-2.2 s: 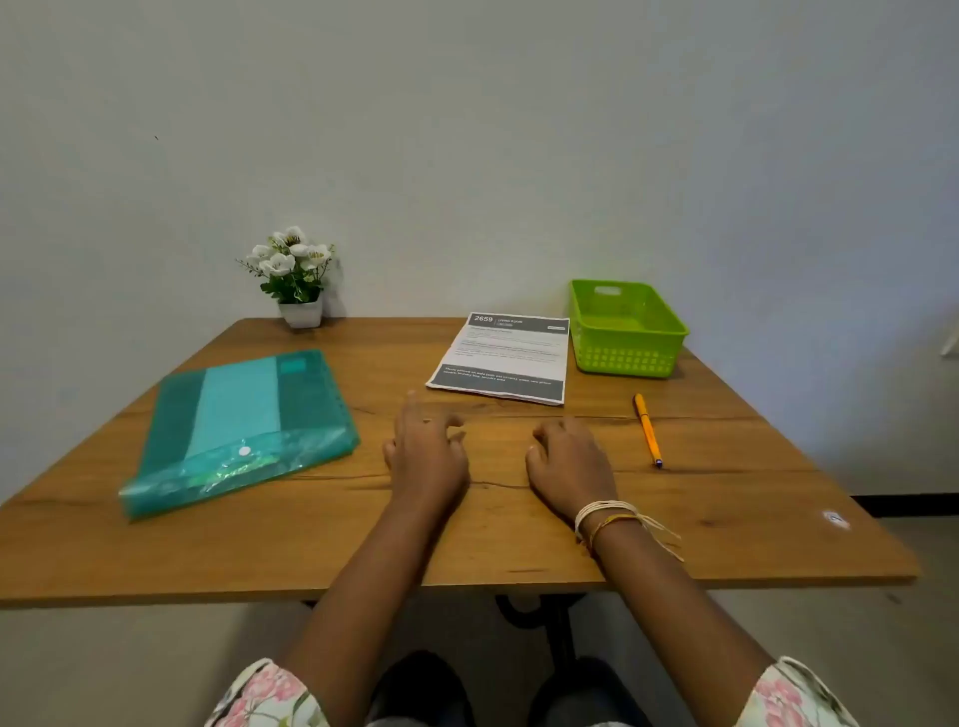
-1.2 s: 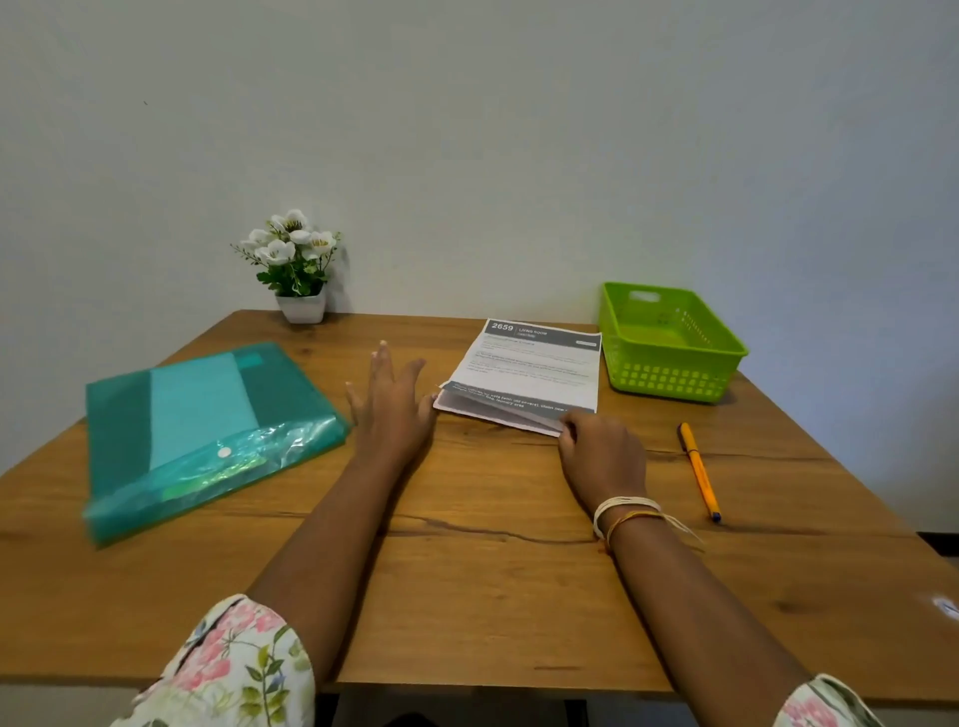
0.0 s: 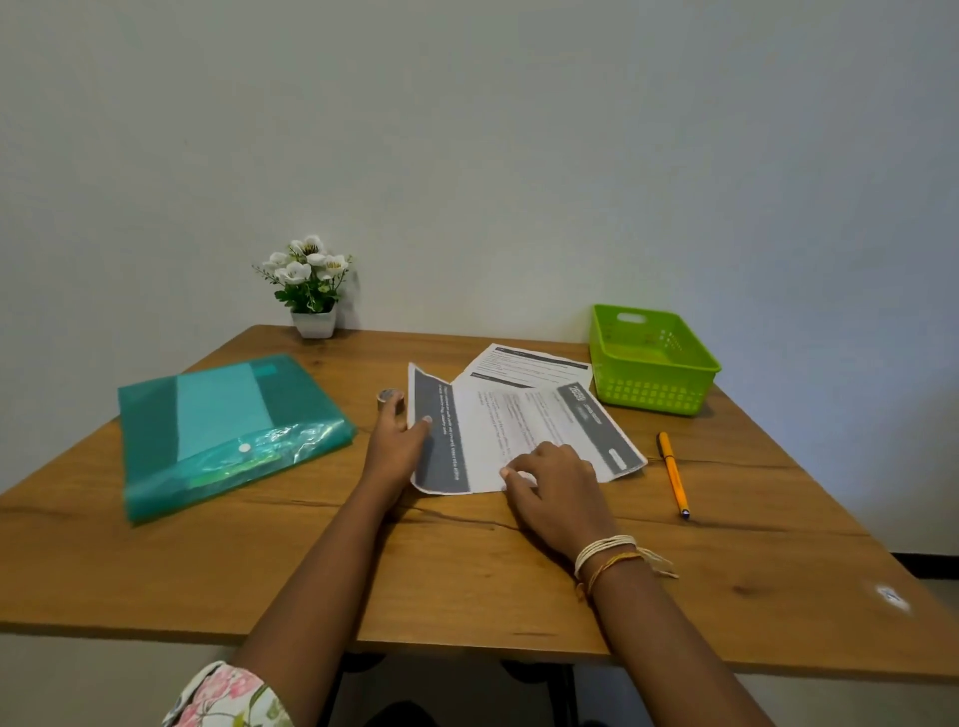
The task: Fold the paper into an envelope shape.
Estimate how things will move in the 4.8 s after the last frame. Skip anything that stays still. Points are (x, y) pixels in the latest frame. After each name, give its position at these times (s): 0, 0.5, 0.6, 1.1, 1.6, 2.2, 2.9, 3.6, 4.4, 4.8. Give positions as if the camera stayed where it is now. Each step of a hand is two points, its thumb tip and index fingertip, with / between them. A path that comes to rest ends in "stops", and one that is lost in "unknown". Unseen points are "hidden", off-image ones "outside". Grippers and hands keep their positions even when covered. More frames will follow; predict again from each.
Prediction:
printed paper sheet with dark bands: (517, 430) (518, 442) (522, 442) (537, 440) (534, 439) (537, 439) (561, 441) (541, 449) (528, 454) (520, 439)
left hand: (424, 413)/(399, 388) (397, 385)/(426, 389) (411, 389)/(446, 388) (485, 441)/(487, 431) (491, 459)/(481, 432) (479, 432)/(460, 400) (502, 427)/(522, 416) (497, 442)/(505, 426) (491, 455)/(491, 416) (476, 447)/(477, 401)
right hand: (508, 463)/(508, 464) (515, 466)/(508, 455) (517, 464)/(507, 454) (520, 455)/(510, 452) (513, 466)/(510, 457) (503, 480)/(502, 466) (544, 424)/(517, 430) (563, 452)/(566, 424) (531, 473)/(538, 459) (490, 481)/(520, 445)

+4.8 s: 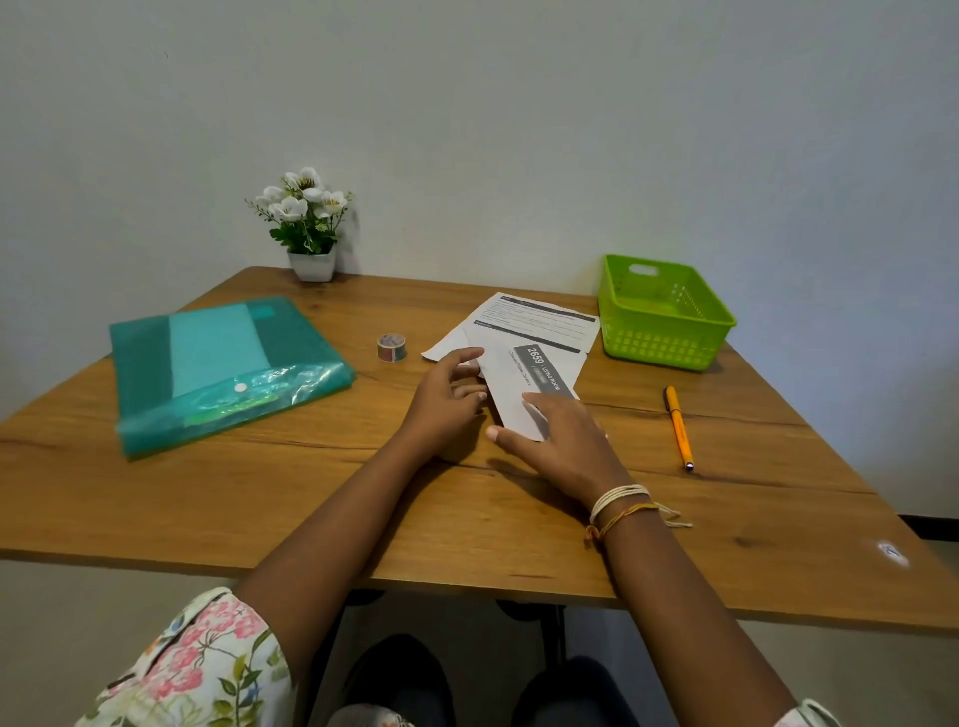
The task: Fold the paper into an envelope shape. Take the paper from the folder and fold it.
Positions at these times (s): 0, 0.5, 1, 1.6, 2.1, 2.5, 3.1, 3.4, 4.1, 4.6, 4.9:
printed paper sheet with dark bands: (524, 387) (529, 377) (525, 405) (513, 418) (496, 417) (496, 426) (510, 432) (539, 434) (555, 440) (548, 435) (557, 443)
teal plastic folder: (225, 370) (225, 370) (225, 370) (225, 370) (225, 370) (225, 370) (225, 370) (225, 370) (216, 371) (357, 360) (368, 356)
left hand: (478, 394)/(480, 348) (493, 396)/(500, 352) (495, 397)/(503, 364) (504, 413)/(511, 388) (503, 419)/(504, 386) (496, 419)/(492, 384) (499, 427)/(484, 388) (499, 426)/(501, 392) (363, 385)/(333, 355) (450, 407)/(429, 365) (366, 370)/(356, 343)
right hand: (492, 428)/(523, 394) (548, 402)/(564, 367) (568, 410)/(561, 378) (581, 419)/(556, 398) (509, 429)/(509, 393) (507, 433)/(517, 395) (530, 430)/(561, 392) (546, 427)/(551, 410) (545, 425)/(541, 418) (545, 429)/(540, 417) (506, 412)/(501, 392)

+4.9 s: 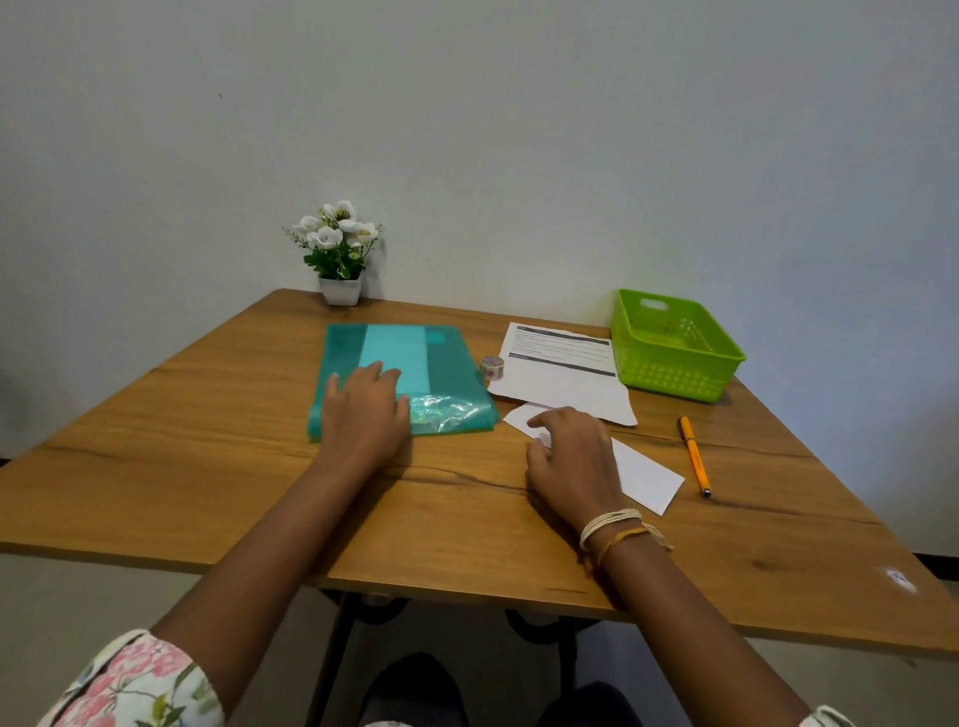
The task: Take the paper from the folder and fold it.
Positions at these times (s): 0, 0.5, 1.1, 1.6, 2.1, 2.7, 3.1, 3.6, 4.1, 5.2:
printed paper sheet with dark bands: (617, 463) (565, 436) stops
teal plastic folder: (402, 378) (398, 375) (405, 384) (405, 385) (405, 383) (411, 384) (406, 383) (404, 377) (407, 372) (307, 359)
white envelope: hidden hidden hidden hidden (396, 371) (402, 375) (408, 384) (491, 349) (528, 307) (458, 398)
left hand: (403, 392)/(393, 366) (379, 409)/(370, 400) (344, 363)/(382, 380) (362, 435)/(366, 400) (353, 388)/(356, 372) (362, 394)/(368, 378) (359, 402)/(367, 385) (371, 382)/(367, 426) (382, 421)/(385, 377) (390, 397)/(360, 364)
right hand: (536, 436)/(530, 416) (409, 418)/(415, 396) (446, 447)/(430, 436) (437, 451)/(440, 452) (424, 405)/(427, 382) (425, 403)/(431, 406) (434, 419)/(438, 411) (550, 325)/(553, 318) (579, 315)/(586, 287) (490, 451)/(475, 433)

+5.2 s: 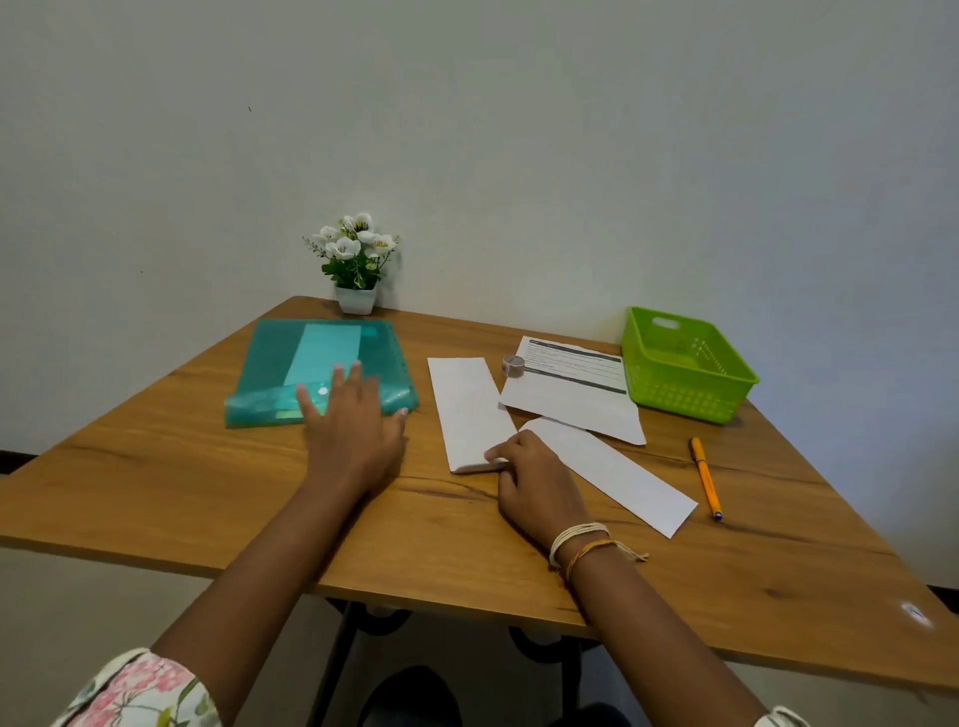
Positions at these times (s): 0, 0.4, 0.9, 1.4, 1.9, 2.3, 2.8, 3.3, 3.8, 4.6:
printed paper sheet with dark bands: (610, 472) (587, 455) (599, 488) (617, 501) (590, 524) (574, 531) (538, 519) (533, 508) (519, 488) (503, 467)
left hand: (402, 408)/(374, 375) (494, 451)/(497, 437) (498, 462)/(499, 434) (497, 455)/(499, 443) (500, 444)/(505, 431) (502, 442)/(506, 426) (508, 450)/(512, 432) (499, 439)/(499, 421) (507, 449)/(510, 430) (504, 449)/(511, 437)
right hand: (499, 466)/(484, 448) (588, 453)/(611, 447) (574, 468)/(624, 471) (590, 468)/(607, 465) (561, 487)/(570, 440) (544, 498)/(550, 483) (519, 473)/(542, 446) (520, 480)/(558, 494) (515, 446)/(542, 441) (512, 453)/(532, 436)

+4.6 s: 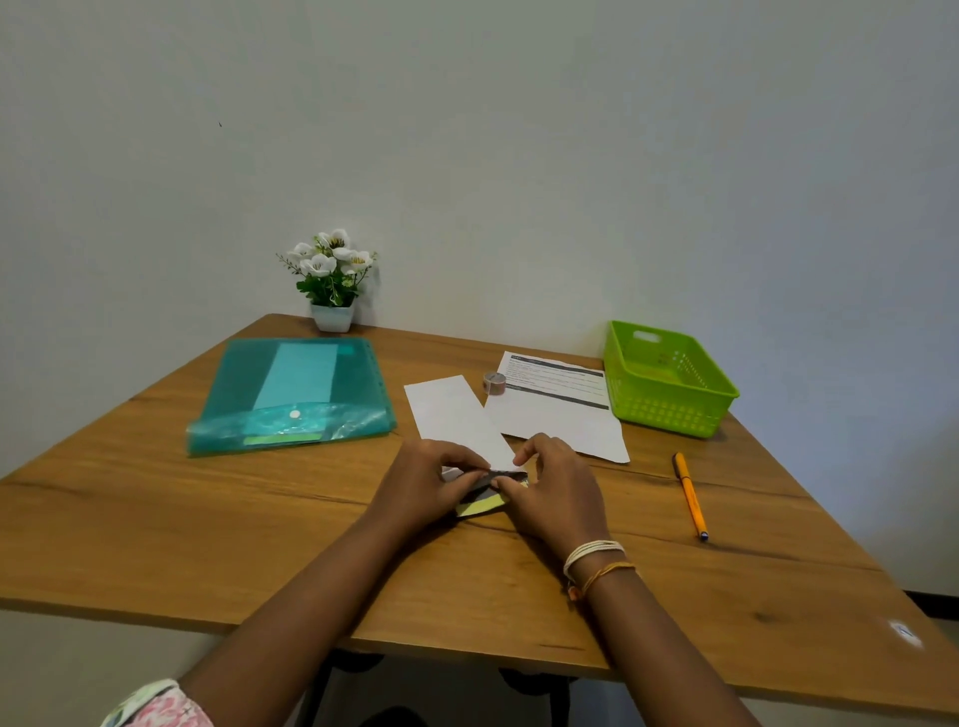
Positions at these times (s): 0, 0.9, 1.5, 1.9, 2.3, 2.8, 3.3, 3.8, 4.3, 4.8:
white envelope: (460, 427) (457, 428) (458, 432) (457, 435) (450, 435) (449, 436) (449, 425) (449, 388) (508, 451) (509, 466)
left hand: (484, 472)/(490, 459) (485, 469)/(488, 461) (491, 489)/(491, 479) (476, 493)/(493, 480) (480, 510)/(496, 474) (476, 515)/(483, 473) (486, 487)/(472, 467) (399, 441)/(402, 420) (430, 458)/(436, 456) (437, 443)/(420, 411)
right hand: (492, 476)/(513, 458) (510, 503)/(498, 465) (513, 479)/(507, 468) (509, 482)/(505, 480) (499, 493)/(489, 477) (512, 476)/(515, 475) (485, 461)/(499, 460) (498, 423)/(479, 443) (606, 459)/(633, 442) (581, 483)/(590, 466)

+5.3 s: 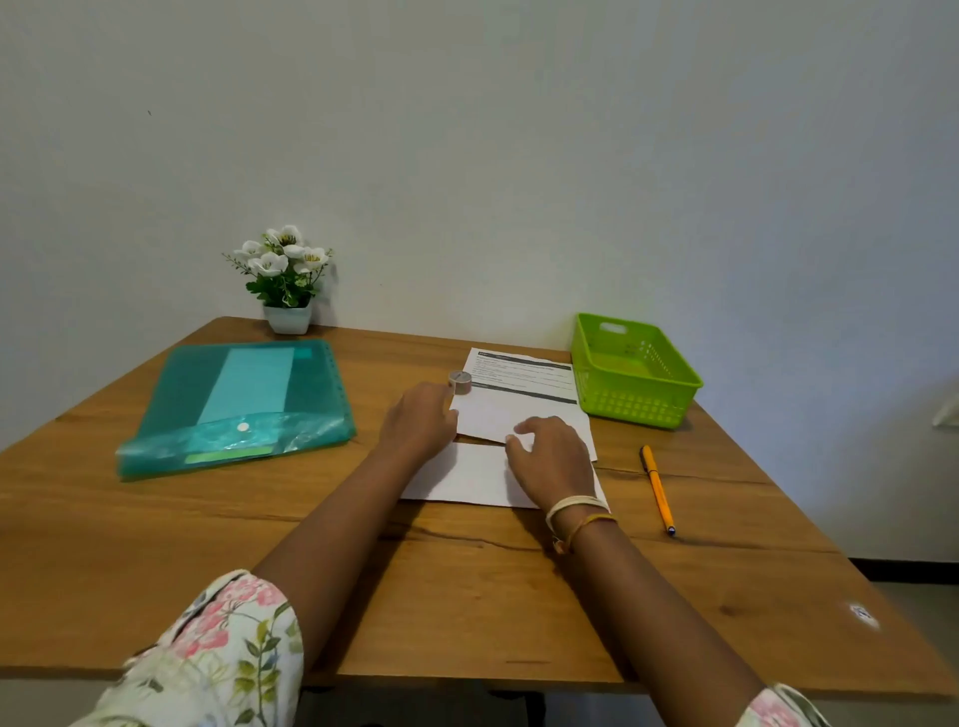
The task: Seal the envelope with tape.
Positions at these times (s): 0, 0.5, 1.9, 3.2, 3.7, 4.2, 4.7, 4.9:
small tape roll: (460, 382) (460, 380) (501, 421) (498, 420) (498, 420) (502, 420) stops
left hand: (455, 406)/(450, 385) (450, 414)/(449, 406) (504, 431)/(504, 428) (501, 426)/(501, 422) (501, 426)/(502, 422) (501, 427)/(501, 423) (499, 426)/(500, 420) (497, 426)/(499, 415)
right hand: (513, 431)/(519, 424) (469, 388)/(462, 376) (508, 422)/(508, 419) (508, 414)/(507, 410) (510, 417)/(508, 414) (511, 423)/(513, 420) (513, 411)/(514, 416) (527, 408)/(527, 411)

